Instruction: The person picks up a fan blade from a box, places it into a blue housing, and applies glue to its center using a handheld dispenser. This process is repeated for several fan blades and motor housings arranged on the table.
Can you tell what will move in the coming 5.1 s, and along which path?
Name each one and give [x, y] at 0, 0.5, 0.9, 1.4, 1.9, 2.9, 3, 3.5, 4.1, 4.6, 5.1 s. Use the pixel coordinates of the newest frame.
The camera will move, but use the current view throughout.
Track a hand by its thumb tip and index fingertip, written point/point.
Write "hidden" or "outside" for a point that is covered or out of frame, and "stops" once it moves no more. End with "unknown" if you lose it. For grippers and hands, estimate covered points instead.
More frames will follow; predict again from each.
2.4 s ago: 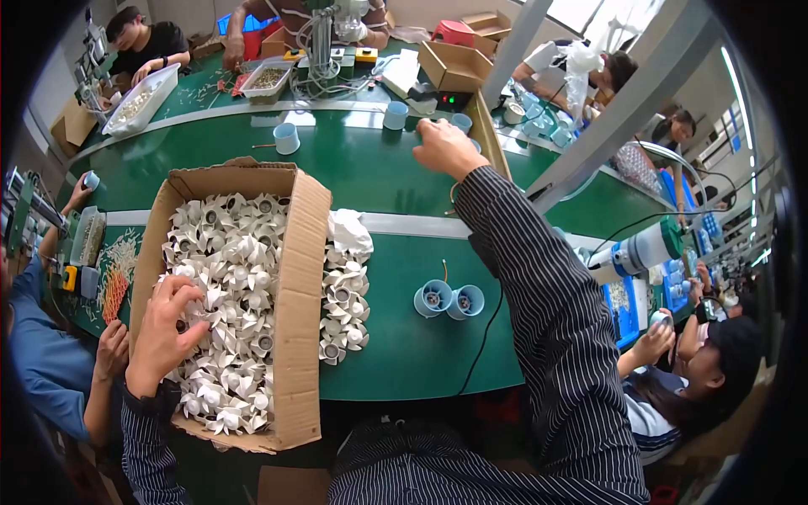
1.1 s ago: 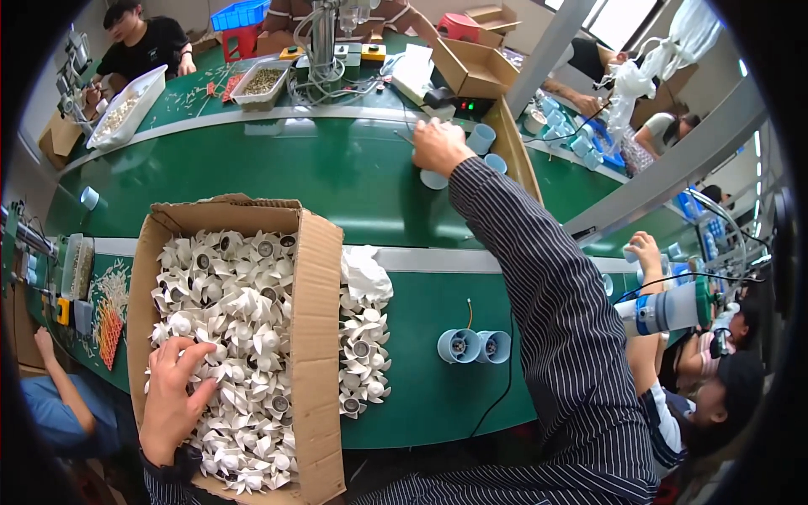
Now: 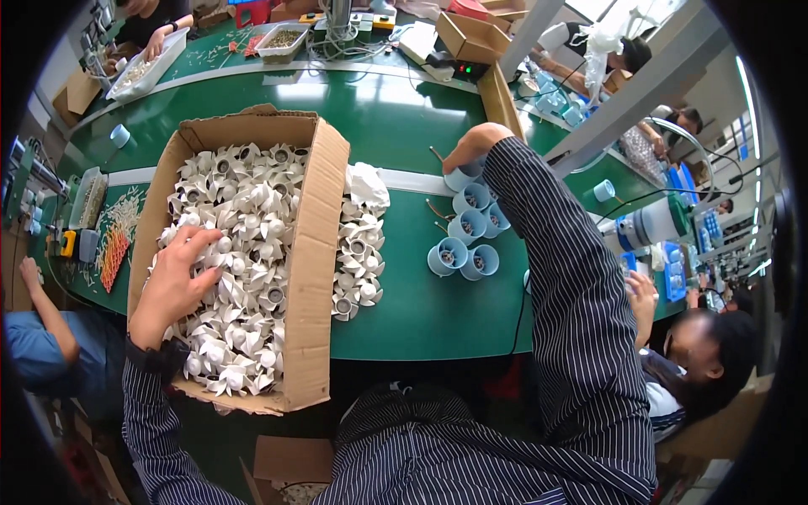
bunch of white fan blades: hidden hidden [205, 252] [192, 240] [194, 262] [434, 311] [434, 312] [429, 329] [439, 335] [441, 335] [444, 340]
white fan blade: hidden hidden hidden hidden hidden [495, 330] [514, 316] [487, 295] stops
blue motor housing: [467, 226] [473, 265] stops
blue motor housing: [495, 218] [508, 266] stops
blue motor housing: [472, 199] [488, 240] stops
blue motor housing: [460, 174] [463, 215] [473, 214] stops
blue motor housing: [475, 165] [481, 210] [489, 209] [501, 208] stops
blue motor housing: [490, 192] [497, 204] [504, 216] [514, 234] stops
left hand: [214, 273]/[216, 237] [210, 269]/[211, 233] [210, 267]/[208, 234] [202, 250]/[197, 229] [204, 278]/[192, 253] [425, 314]/[427, 292] [423, 313]/[429, 296] [422, 330]/[427, 321] [436, 341]/[436, 327] [437, 348]/[438, 326] [450, 347]/[449, 331]
right hand: [445, 170]/[466, 163] [456, 217]/[467, 203] [469, 198]/[481, 184] [518, 292]/[514, 288] [500, 322]/[497, 319] [497, 331]/[484, 339] [519, 322]/[503, 328] [502, 290]/[506, 293] [492, 297]/[496, 293] [488, 298]/[493, 292] [487, 310]/[493, 309]

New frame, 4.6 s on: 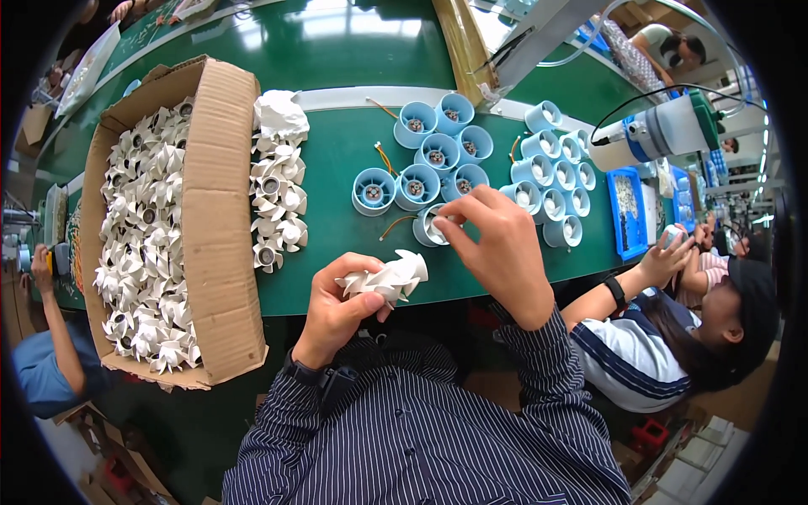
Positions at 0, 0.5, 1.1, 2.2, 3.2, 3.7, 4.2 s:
bunch of white fan blades: [383, 280] [389, 285] [355, 289] [346, 272] [366, 282] [366, 281] [379, 274]
white fan blade: [436, 227] [436, 227] [436, 226] hidden [442, 224] [511, 239] [531, 221]
white fan blade: hidden [432, 239] [402, 181] [373, 189] [427, 269] [499, 277] [549, 243]
blue motor housing: [372, 191] [372, 191] [372, 191] [372, 189] [423, 268] [494, 275] [544, 245]
blue motor housing: [433, 226] [433, 226] [433, 226] hidden [440, 224] [507, 237] [528, 220]
left hand: [377, 298]/[381, 268] [397, 294]/[395, 274] [336, 284]/[354, 265] [335, 267]/[351, 219] [376, 275]/[383, 247] [380, 279]/[385, 250] [396, 275]/[402, 249]
right hand: [444, 228]/[451, 219] [441, 244]/[451, 242] [422, 168]/[428, 168] [391, 212]/[392, 200] [423, 288]/[435, 262] [482, 292]/[499, 273] [532, 258]/[543, 245]

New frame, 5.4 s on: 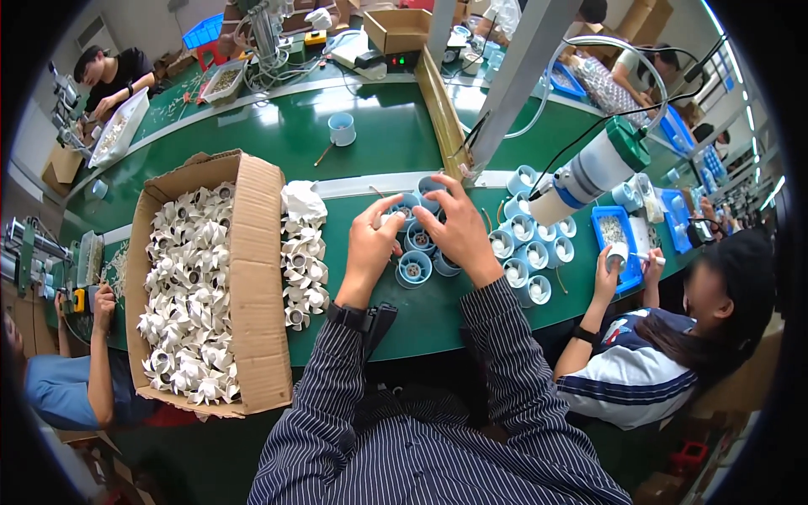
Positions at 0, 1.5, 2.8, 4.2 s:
glue dispenser with green cap: [590, 173] [590, 173] [590, 173] [573, 219]
bunch of white fan blades: [383, 221] [353, 191] [318, 246] [343, 308]
blue motor housing: [394, 217] [396, 247] stops
blue motor housing: [429, 192] [427, 234] stops
blue motor housing: [341, 129] [370, 181] [352, 240] [381, 275]
left hand: [401, 215]/[401, 197] [365, 191]/[357, 185] [330, 237]/[325, 233] [362, 295]/[355, 288]
right hand: [420, 209]/[431, 194] [602, 208]/[607, 187] [556, 233]/[559, 195] [570, 250]/[550, 185]

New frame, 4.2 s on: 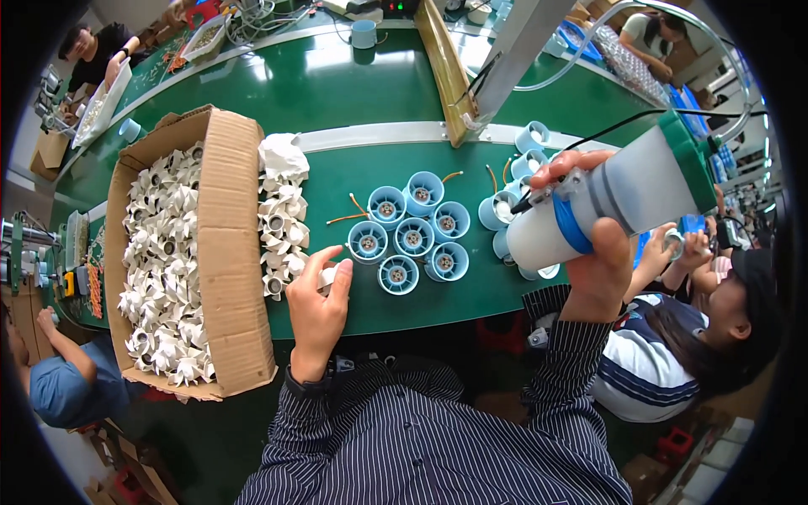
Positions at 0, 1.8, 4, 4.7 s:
glue dispenser with green cap: [609, 197] [522, 230] [525, 227] [545, 216]
bunch of white fan blades: [327, 278] [342, 303] [344, 303] [337, 302]
left hand: [348, 263]/[341, 254] [359, 291]/[351, 282] [363, 295]/[352, 282] [353, 298]/[349, 286]
right hand: [599, 235]/[575, 149] [495, 251]/[511, 194] [499, 249]/[513, 191] [519, 232]/[533, 170]

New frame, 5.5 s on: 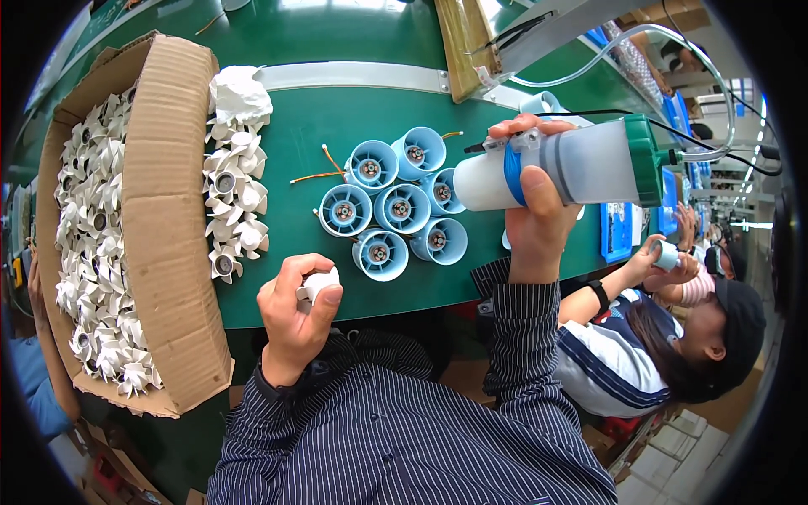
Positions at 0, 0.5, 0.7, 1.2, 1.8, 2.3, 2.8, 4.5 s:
glue dispenser with green cap: [558, 167] [560, 169] [559, 170] [568, 175] [561, 170] [560, 168] [567, 173] [532, 115]
right hand: [515, 172]/[543, 120] [524, 173]/[549, 121] [526, 175]/[545, 120] [537, 179]/[559, 121] [534, 174]/[548, 118] [528, 173]/[549, 119] [540, 177]/[557, 120] [494, 113]/[509, 69]

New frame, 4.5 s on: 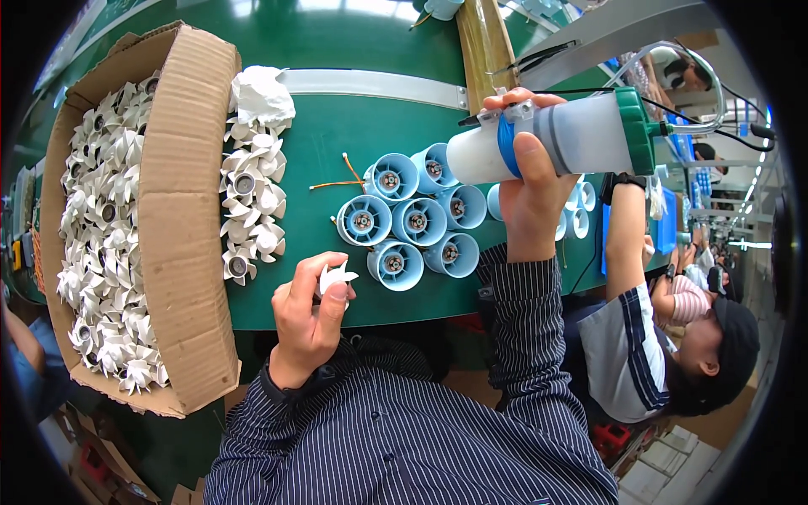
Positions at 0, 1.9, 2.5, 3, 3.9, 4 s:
glue dispenser with green cap: [550, 140] [538, 201] [537, 202] [539, 200] [502, 137] [504, 137]
right hand: [516, 137]/[531, 94] [507, 221]/[524, 147] [508, 222]/[524, 150] [506, 229]/[523, 144] [451, 153]/[476, 86] [451, 153]/[476, 86]

